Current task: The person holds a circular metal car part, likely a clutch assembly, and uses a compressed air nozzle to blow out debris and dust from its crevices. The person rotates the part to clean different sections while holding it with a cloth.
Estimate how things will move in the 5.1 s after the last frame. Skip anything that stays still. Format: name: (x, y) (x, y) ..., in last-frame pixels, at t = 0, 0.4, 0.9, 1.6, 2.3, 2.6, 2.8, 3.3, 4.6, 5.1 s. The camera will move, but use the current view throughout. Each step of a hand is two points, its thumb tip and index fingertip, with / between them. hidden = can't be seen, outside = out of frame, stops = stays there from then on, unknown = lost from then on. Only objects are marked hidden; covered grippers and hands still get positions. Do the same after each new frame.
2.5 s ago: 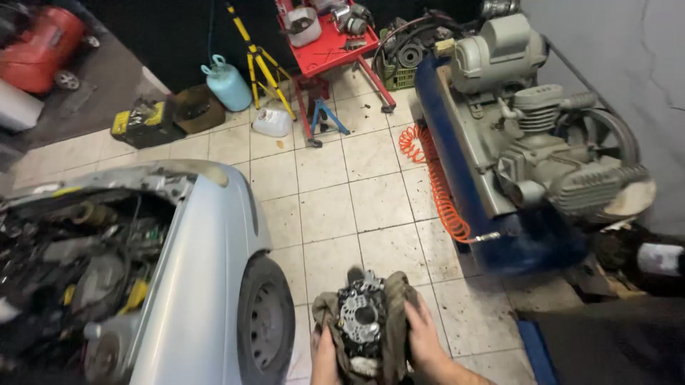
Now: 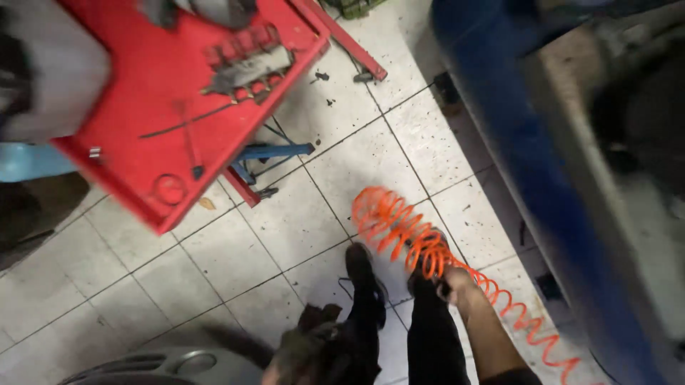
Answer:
round metal alternator housing: (326, 358) (394, 306) (281, 252) (399, 258) (373, 292) (381, 278) (387, 282) (383, 312) (406, 340) (414, 343)
dirty olive-grey cloth: (305, 342) (337, 259) (254, 197) (347, 296) (336, 360) (334, 320) (327, 317) (327, 366) (346, 337) (352, 335)
black air blow gun: (444, 289) (504, 333) outside outside outside outside outside outside outside outside
orange coiled air hose: (417, 241) (477, 294) hidden hidden hidden outside outside hidden hidden hidden
left hand: (315, 331)/(324, 313) (391, 345)/(385, 269) (279, 242)/(262, 180) (353, 200)/(346, 192) (295, 248)/(331, 234) (306, 248)/(310, 232) (304, 257)/(305, 236) (291, 288)/(317, 262) (332, 313)/(352, 309) (341, 316)/(355, 307)
right hand: (437, 264)/(435, 268) (485, 331)/(487, 323) (619, 317)/outside outside outside outside outside outside outside outside

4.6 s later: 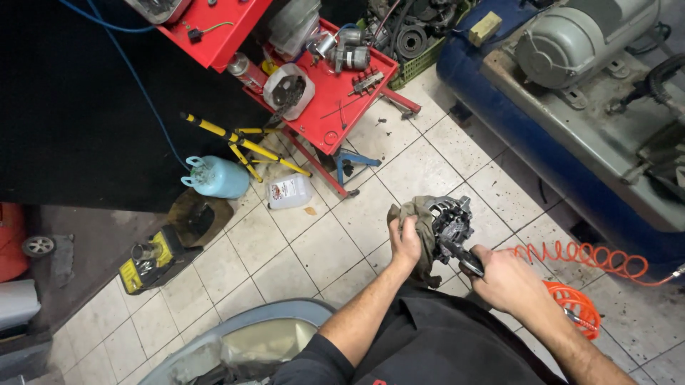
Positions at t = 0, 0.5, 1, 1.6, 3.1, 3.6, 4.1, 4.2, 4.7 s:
round metal alternator housing: (447, 225) (451, 224) (452, 223) (456, 225) (469, 235) (470, 239) (464, 243) (464, 242) (460, 239)
dirty olive-grey cloth: (420, 230) (422, 228) (423, 221) (422, 208) (450, 184) (451, 191) (449, 194) (449, 194) (443, 193)
black air blow gun: (464, 258) (470, 255) (494, 240) (504, 239) (525, 263) (482, 268) (484, 247) (474, 251) (506, 251)
orange coiled air hose: (567, 280) (574, 280) (588, 280) (590, 283) (591, 225) (605, 286) (580, 270) (575, 271) (620, 304)
left hand: (411, 217)/(420, 219) (415, 216)/(421, 219) (419, 217)/(419, 216) (426, 224)/(425, 222) (436, 227)/(453, 207) (437, 228)/(454, 213) (436, 229)/(452, 210) (437, 229)/(453, 212) (432, 229)/(443, 208)
right hand: (482, 280)/(478, 262) (487, 277)/(484, 261) (501, 259)/(507, 252) (513, 257)/(517, 253) (502, 272)/(520, 272) (493, 284)/(486, 268) (497, 268)/(497, 253) (488, 270)/(488, 256) (520, 271)/(517, 258)

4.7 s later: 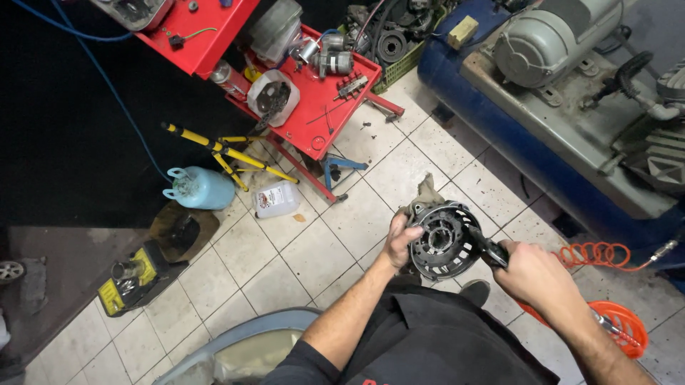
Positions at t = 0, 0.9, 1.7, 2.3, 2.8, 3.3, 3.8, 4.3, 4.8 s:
black air blow gun: (489, 249) (480, 260) (468, 260) (468, 263) (466, 257) (467, 263) (440, 262) (441, 269) (443, 267)
orange coiled air hose: (599, 294) (582, 286) (583, 293) (580, 293) (578, 294) (565, 290) (546, 278) (535, 277) (538, 275)
right hand: (504, 269)/(501, 256) (491, 282)/(499, 270) (481, 280)/(487, 271) (479, 279)/(486, 270) (478, 272)/(484, 265) (481, 283)/(484, 272) (453, 276)/(450, 269) (453, 284)/(447, 273) (458, 283)/(454, 269)

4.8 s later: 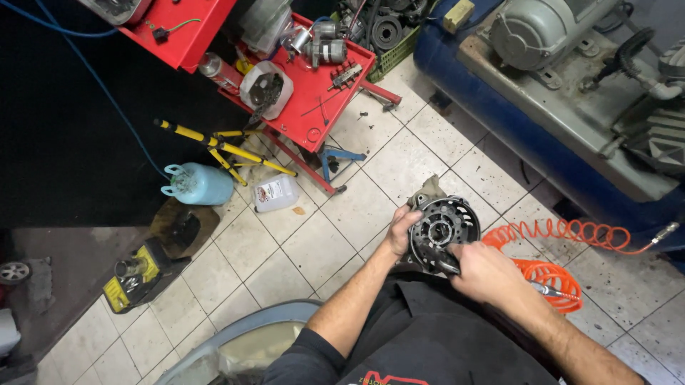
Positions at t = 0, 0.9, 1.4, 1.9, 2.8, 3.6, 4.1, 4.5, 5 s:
round metal alternator housing: (444, 234) (443, 238) (444, 239) (442, 239) (438, 237) (436, 238) stops
black air blow gun: (446, 260) (460, 243) (449, 257) (451, 251) (472, 247) (474, 252) (468, 258) (472, 269) (468, 274)
orange coiled air hose: (544, 267) (561, 269) (568, 280) (560, 273) (583, 286) (583, 286) (583, 297) (570, 288) (573, 294)
left hand: (418, 215)/(433, 203) (414, 213)/(431, 208) (419, 217)/(433, 208) (417, 218)/(433, 208) (410, 211)/(430, 207) (408, 209)/(429, 208) (407, 209)/(429, 213) (394, 202)/(424, 205) (397, 203)/(429, 201)
right hand: (461, 276)/(458, 261) (474, 262)/(478, 250) (469, 275)/(465, 264) (467, 269)/(467, 258) (487, 264)/(480, 255) (491, 270)/(490, 266) (483, 278)/(483, 273) (490, 291)/(491, 280) (484, 297)/(482, 282)

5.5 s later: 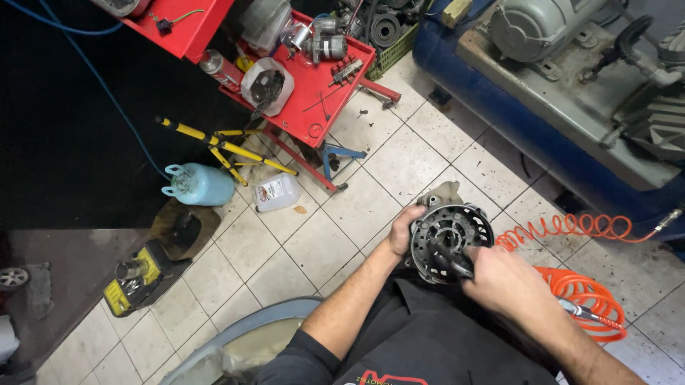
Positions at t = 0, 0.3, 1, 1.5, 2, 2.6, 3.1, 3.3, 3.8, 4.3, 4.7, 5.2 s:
round metal alternator housing: (449, 244) (452, 244) (448, 239) (452, 244) (450, 235) (453, 240) (455, 240) (454, 240) (453, 239) (459, 231) (455, 221) (492, 220)
black air blow gun: (458, 262) (461, 258) (484, 269) (476, 248) (452, 254) (478, 238) (501, 242) (501, 248) (490, 271) (473, 247) (486, 238) (552, 229)
orange coiled air hose: (573, 278) (567, 272) (600, 299) (587, 280) (563, 264) (610, 284) (617, 292) (623, 298) (619, 295) (557, 219) (558, 224) (521, 268)
left hand: (419, 206)/(447, 209) (424, 209)/(447, 210) (416, 205)/(443, 203) (424, 211)/(449, 212) (418, 196)/(449, 198) (423, 192)/(456, 203) (433, 202)/(448, 207) (431, 204)/(448, 209) (431, 214)/(446, 206) (436, 200)/(455, 203) (419, 186)/(457, 199) (446, 189)/(455, 198)
right hand: (475, 281)/(471, 264) (475, 279)/(476, 265) (501, 291)/(500, 278) (489, 270)/(490, 257) (474, 274)/(469, 256) (491, 257)/(500, 248) (510, 256)/(514, 245) (512, 263)/(520, 259) (497, 289)/(504, 285) (461, 258)/(469, 247) (466, 260)/(473, 235) (527, 258)/(518, 224)

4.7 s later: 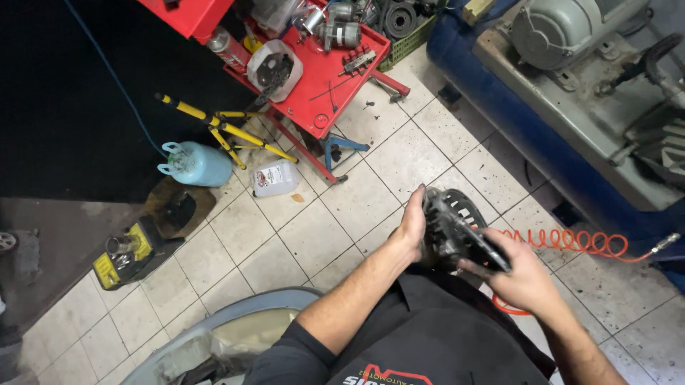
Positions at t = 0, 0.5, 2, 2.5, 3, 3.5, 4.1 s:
round metal alternator housing: (454, 227) (488, 229) (470, 223) (466, 224) (464, 217) (455, 211) (449, 202)
dirty olive-grey cloth: (431, 203) (443, 211) (408, 198) (432, 199) (390, 220) (434, 254) (430, 251)
black air blow gun: (484, 247) (546, 245) (511, 262) (512, 261) (494, 272) (472, 266) (464, 270)
orange coiled air hose: (557, 242) (511, 280) (548, 249) (569, 235) (585, 266) (570, 287) (565, 294)
left hand: (421, 187)/(457, 205) (447, 193)/(453, 203) (444, 204)/(441, 212) (446, 208)/(444, 212) (433, 186)/(429, 193) (420, 189)/(446, 196) (412, 186)/(440, 190)
right hand: (462, 266)/(471, 242) (518, 270)/(513, 236) (501, 273)/(510, 257) (510, 281)/(518, 264) (504, 289)/(509, 271) (483, 294)/(491, 272) (477, 293)/(481, 275)

